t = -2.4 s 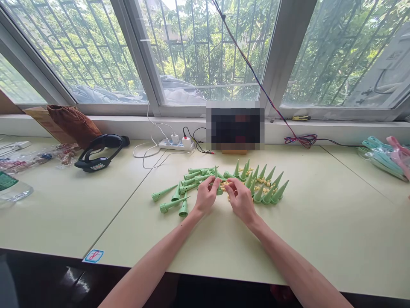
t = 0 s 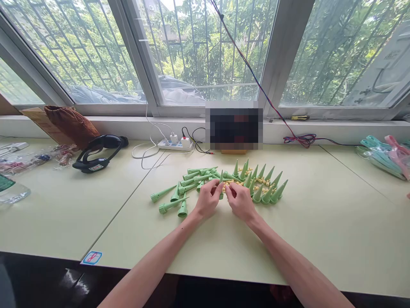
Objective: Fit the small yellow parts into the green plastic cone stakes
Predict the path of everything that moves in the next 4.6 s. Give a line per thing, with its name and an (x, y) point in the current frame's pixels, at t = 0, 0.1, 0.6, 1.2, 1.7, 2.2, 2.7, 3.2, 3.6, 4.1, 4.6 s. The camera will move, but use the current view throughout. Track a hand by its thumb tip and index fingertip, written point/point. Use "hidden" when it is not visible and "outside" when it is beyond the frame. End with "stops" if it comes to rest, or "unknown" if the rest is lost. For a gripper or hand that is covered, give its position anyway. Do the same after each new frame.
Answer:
left hand: (224, 184)/(222, 192) (224, 183)/(221, 191) (220, 180)/(221, 186) (222, 182)/(222, 188) (218, 179)/(221, 185) (223, 183)/(221, 189) (224, 184)/(222, 191) (219, 179)/(220, 186) (221, 181)/(222, 186) (222, 182)/(222, 188) (218, 179)/(220, 186)
right hand: (226, 186)/(231, 197) (226, 186)/(227, 194) (225, 188)/(220, 189) (225, 187)/(229, 199) (222, 190)/(221, 187) (225, 187)/(228, 197) (226, 186)/(227, 195) (225, 188)/(218, 186) (225, 188)/(224, 195) (226, 186)/(226, 198) (221, 191)/(218, 187)

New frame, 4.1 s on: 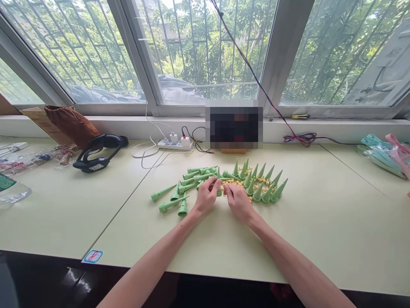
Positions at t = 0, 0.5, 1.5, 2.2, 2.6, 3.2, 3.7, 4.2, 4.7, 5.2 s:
right hand: (226, 186)/(226, 197) (221, 191)/(218, 186) (226, 185)/(230, 196) (224, 188)/(220, 192) (224, 187)/(226, 198) (221, 190)/(218, 186) (225, 187)/(227, 196) (225, 185)/(229, 196) (223, 188)/(217, 186) (225, 188)/(225, 196)

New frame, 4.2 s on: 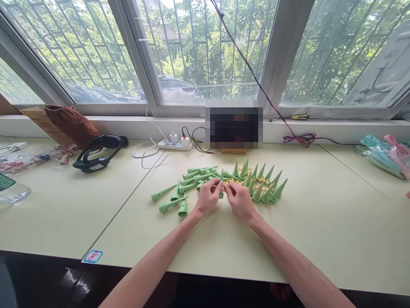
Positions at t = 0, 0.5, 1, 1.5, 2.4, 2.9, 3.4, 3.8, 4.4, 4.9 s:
right hand: (225, 185)/(229, 196) (223, 188)/(217, 187) (225, 188)/(225, 196) (225, 186)/(226, 197) (225, 186)/(230, 198) (224, 186)/(222, 186) (224, 188)/(221, 193) (224, 187)/(226, 198) (223, 189)/(219, 188) (223, 189)/(220, 191)

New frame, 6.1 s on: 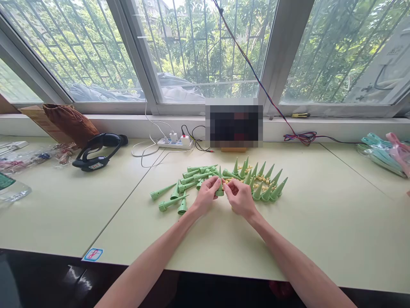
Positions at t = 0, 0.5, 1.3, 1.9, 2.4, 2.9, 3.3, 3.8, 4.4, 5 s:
green plastic cone stake: (220, 187) (220, 186) (216, 195) (216, 202) stops
left hand: (223, 179)/(224, 186) (223, 179)/(224, 186) (219, 192)/(222, 185) (217, 183)/(219, 186) (218, 184)/(219, 188) (220, 184)/(221, 189) (220, 184)/(221, 189) stops
right hand: (225, 185)/(228, 193) (224, 185)/(228, 193) (232, 180)/(235, 190) (232, 187)/(226, 189) (234, 189)/(227, 180) (236, 189)/(227, 181) (236, 188)/(228, 186) (234, 188)/(228, 190) (229, 187)/(229, 193) (229, 186)/(225, 190)

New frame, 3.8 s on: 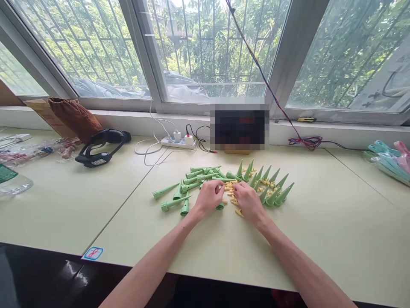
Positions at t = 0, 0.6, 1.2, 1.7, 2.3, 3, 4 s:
left hand: (224, 186)/(224, 191) (224, 187)/(225, 191) (225, 188)/(227, 189) (229, 189)/(231, 191) (229, 189)/(230, 193) (228, 187)/(230, 191) (227, 192)/(219, 201)

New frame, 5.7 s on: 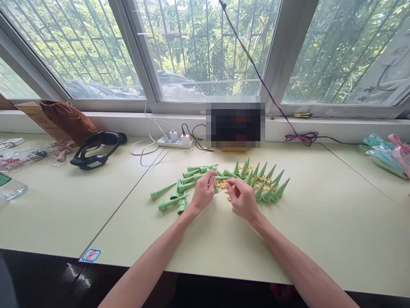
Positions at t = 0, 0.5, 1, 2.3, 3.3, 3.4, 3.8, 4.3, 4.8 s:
left hand: (215, 177)/(218, 178) (217, 177)/(220, 175) (218, 178)/(222, 176) (219, 180)/(224, 177) (220, 181)/(226, 178) (220, 180)/(225, 178) (220, 180)/(225, 177) (219, 179)/(224, 177) (224, 182)/(225, 174)
right hand: (229, 185)/(225, 186) (226, 187)/(223, 187) (224, 189)/(222, 188) (223, 189)/(223, 192) (224, 188)/(226, 200) (224, 188)/(224, 197) (224, 189)/(225, 197) (223, 190)/(222, 190) (225, 188)/(228, 198)

